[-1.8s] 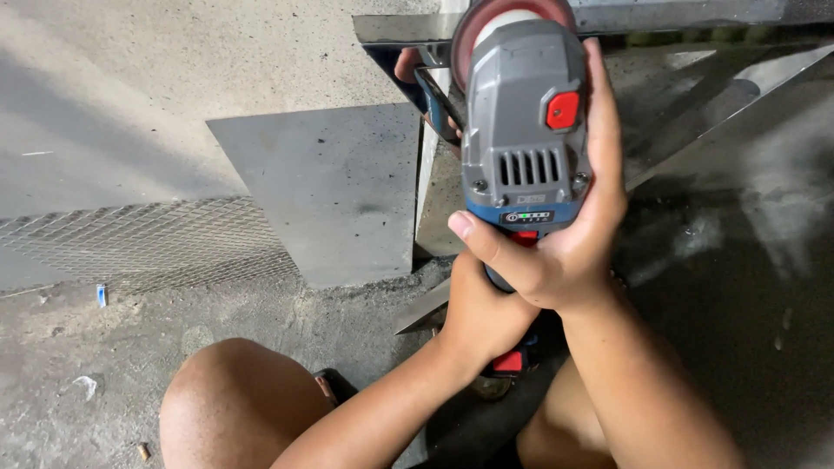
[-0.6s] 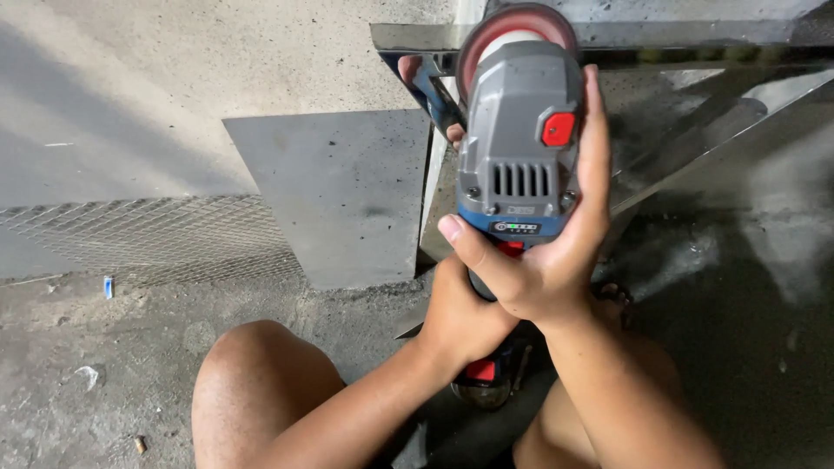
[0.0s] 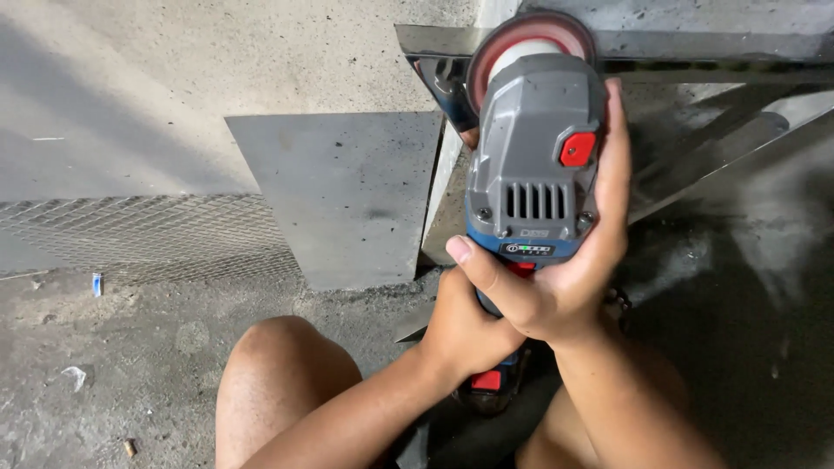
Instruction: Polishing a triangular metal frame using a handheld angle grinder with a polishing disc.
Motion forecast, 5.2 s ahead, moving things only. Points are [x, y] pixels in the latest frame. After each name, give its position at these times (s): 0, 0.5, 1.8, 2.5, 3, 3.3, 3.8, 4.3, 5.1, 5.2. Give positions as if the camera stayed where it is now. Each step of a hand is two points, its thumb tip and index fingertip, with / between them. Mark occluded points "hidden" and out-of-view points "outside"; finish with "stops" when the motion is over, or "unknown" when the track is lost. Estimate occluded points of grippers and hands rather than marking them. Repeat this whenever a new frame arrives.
grey and blue cordless angle grinder: [529, 219] [521, 221] [567, 204] [508, 218] [503, 214] [505, 215] [551, 205] [496, 221] [499, 206] [487, 211]
left hand: [527, 307]/[529, 259] [523, 309]/[522, 255] [517, 304]/[505, 270] [507, 297]/[508, 255] [506, 295]/[508, 255] [512, 298]/[512, 246] [522, 304]/[517, 275] [516, 299]/[519, 257] [504, 297]/[505, 250] [506, 291]/[504, 236]
right hand: [465, 239]/[604, 92] [457, 250]/[586, 88] [496, 217]/[669, 111] [448, 238]/[583, 100] [440, 233]/[588, 94] [447, 240]/[582, 90] [485, 219]/[651, 103] [447, 249]/[563, 93] [437, 227]/[579, 81] [429, 236]/[560, 81]

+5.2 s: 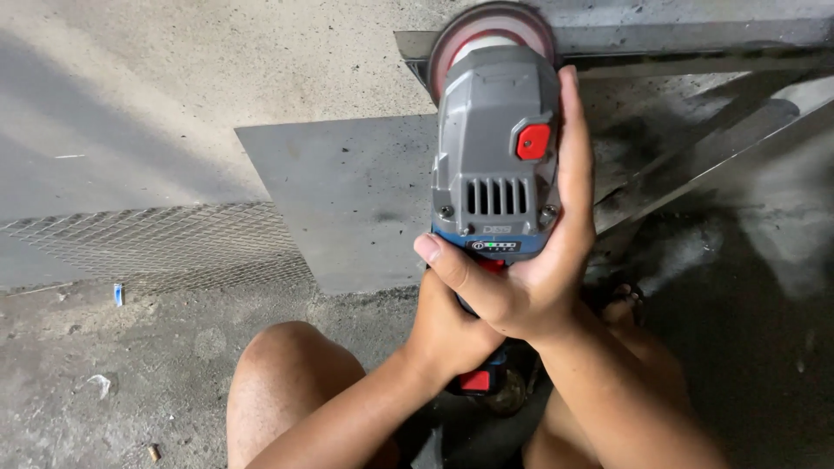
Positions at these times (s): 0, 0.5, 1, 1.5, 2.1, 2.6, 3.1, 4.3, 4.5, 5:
grey and blue cordless angle grinder: [494, 216] [519, 215] [477, 221] [523, 212] [493, 223] [508, 215] [483, 221] [476, 226] [484, 224] [509, 230]
left hand: [515, 295]/[512, 240] [507, 310]/[504, 272] [517, 295]/[510, 241] [512, 312]/[503, 279] [514, 304]/[510, 257] [516, 305]/[511, 270] [513, 288]/[506, 234] [521, 287]/[515, 230] [522, 284]/[515, 226] [530, 319]/[528, 273]
right hand: [436, 242]/[565, 87] [450, 230]/[602, 101] [422, 251]/[533, 87] [458, 231]/[602, 102] [434, 248]/[552, 97] [446, 236]/[571, 97] [426, 248]/[540, 91] [426, 251]/[530, 102] [433, 251]/[540, 100] [459, 255]/[571, 117]

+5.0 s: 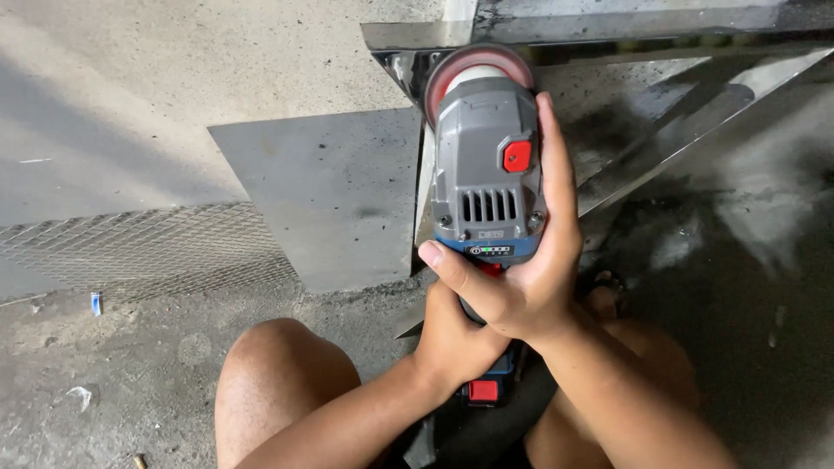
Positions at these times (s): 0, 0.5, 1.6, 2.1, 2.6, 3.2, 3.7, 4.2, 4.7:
grey and blue cordless angle grinder: [487, 223] [580, 196] [577, 193] [587, 189] [556, 195] [593, 200] [534, 202] [562, 194] [619, 189]
left hand: [512, 309]/[508, 264] [548, 334]/[536, 272] [558, 338]/[545, 283] [559, 295]/[540, 256] [552, 291]/[541, 251] [560, 291]/[547, 251] [543, 282]/[534, 242] [546, 283]/[532, 245] [565, 294]/[546, 257]
right hand: [439, 249]/[540, 109] [514, 215]/[665, 89] [507, 217]/[645, 74] [531, 205]/[683, 78] [508, 216]/[642, 73] [537, 211]/[696, 90] [480, 224]/[606, 72] [504, 211]/[651, 67] [563, 194]/[728, 97]

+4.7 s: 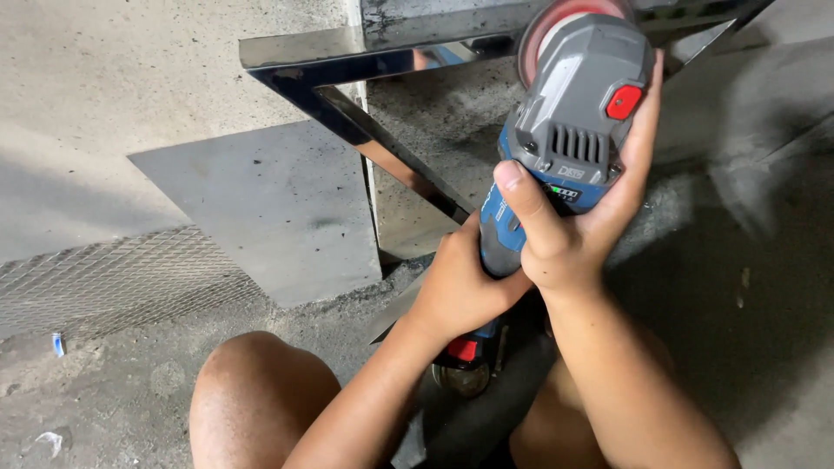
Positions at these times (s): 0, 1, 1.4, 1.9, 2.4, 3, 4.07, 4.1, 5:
grey and blue cordless angle grinder: [566, 164] [533, 174] [555, 163] [483, 194] [519, 171] [440, 191] [472, 180] [467, 181] [427, 199]
left hand: [529, 272]/[508, 238] [523, 268]/[505, 233] [530, 267]/[510, 233] [525, 264]/[515, 221] [519, 266]/[502, 230] [487, 248]/[480, 208] [497, 263]/[485, 236] [494, 262]/[484, 234] [480, 254]/[467, 214]
right hand: [512, 174]/[648, 65] [483, 194]/[594, 55] [505, 180]/[621, 58] [438, 218]/[529, 64] [461, 180]/[587, 50] [392, 221]/[464, 51] [417, 200]/[515, 53] [413, 204]/[505, 54] [374, 230]/[436, 58]

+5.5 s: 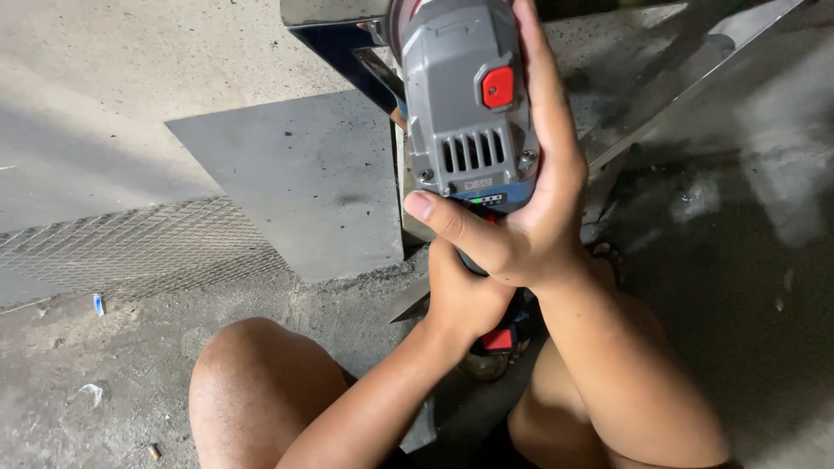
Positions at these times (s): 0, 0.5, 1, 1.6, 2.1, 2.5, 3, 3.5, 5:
grey and blue cordless angle grinder: [474, 173] [484, 173] [594, 152] [577, 170] [605, 159] [607, 154] [586, 163] [559, 170] [529, 178]
left hand: [515, 255]/[511, 223] [522, 253]/[520, 215] [563, 261]/[537, 227] [557, 264]/[542, 229] [546, 262]/[524, 230] [548, 260]/[525, 227] [558, 262]/[539, 228] [553, 260]/[539, 227] [536, 256]/[523, 224]
right hand: [416, 200]/[522, 21] [431, 207]/[538, 13] [542, 165]/[699, 11] [528, 184]/[677, 37] [556, 159]/[725, 48] [554, 153]/[728, 41] [538, 177]/[684, 31] [509, 186]/[647, 30] [479, 196]/[605, 41]

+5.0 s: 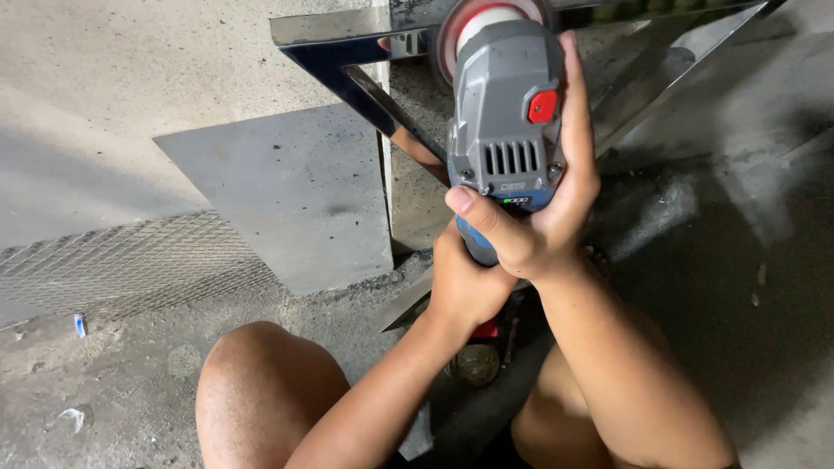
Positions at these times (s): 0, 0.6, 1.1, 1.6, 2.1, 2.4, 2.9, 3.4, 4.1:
grey and blue cordless angle grinder: [508, 179] [495, 173] [517, 164] [496, 179] [469, 176] [488, 173] [472, 175] [477, 166] [549, 148]
left hand: [519, 253]/[505, 223] [510, 250]/[496, 222] [515, 252]/[499, 223] [507, 254]/[494, 228] [499, 246]/[490, 222] [506, 251]/[492, 223] [497, 249]/[485, 222] [494, 250]/[478, 223] [521, 267]/[500, 233]
right hand: [462, 195]/[568, 51] [443, 187]/[556, 41] [464, 178]/[582, 37] [447, 195]/[553, 54] [415, 195]/[512, 40] [436, 189]/[541, 41] [421, 193]/[512, 43] [421, 184]/[516, 33] [504, 154]/[639, 42]

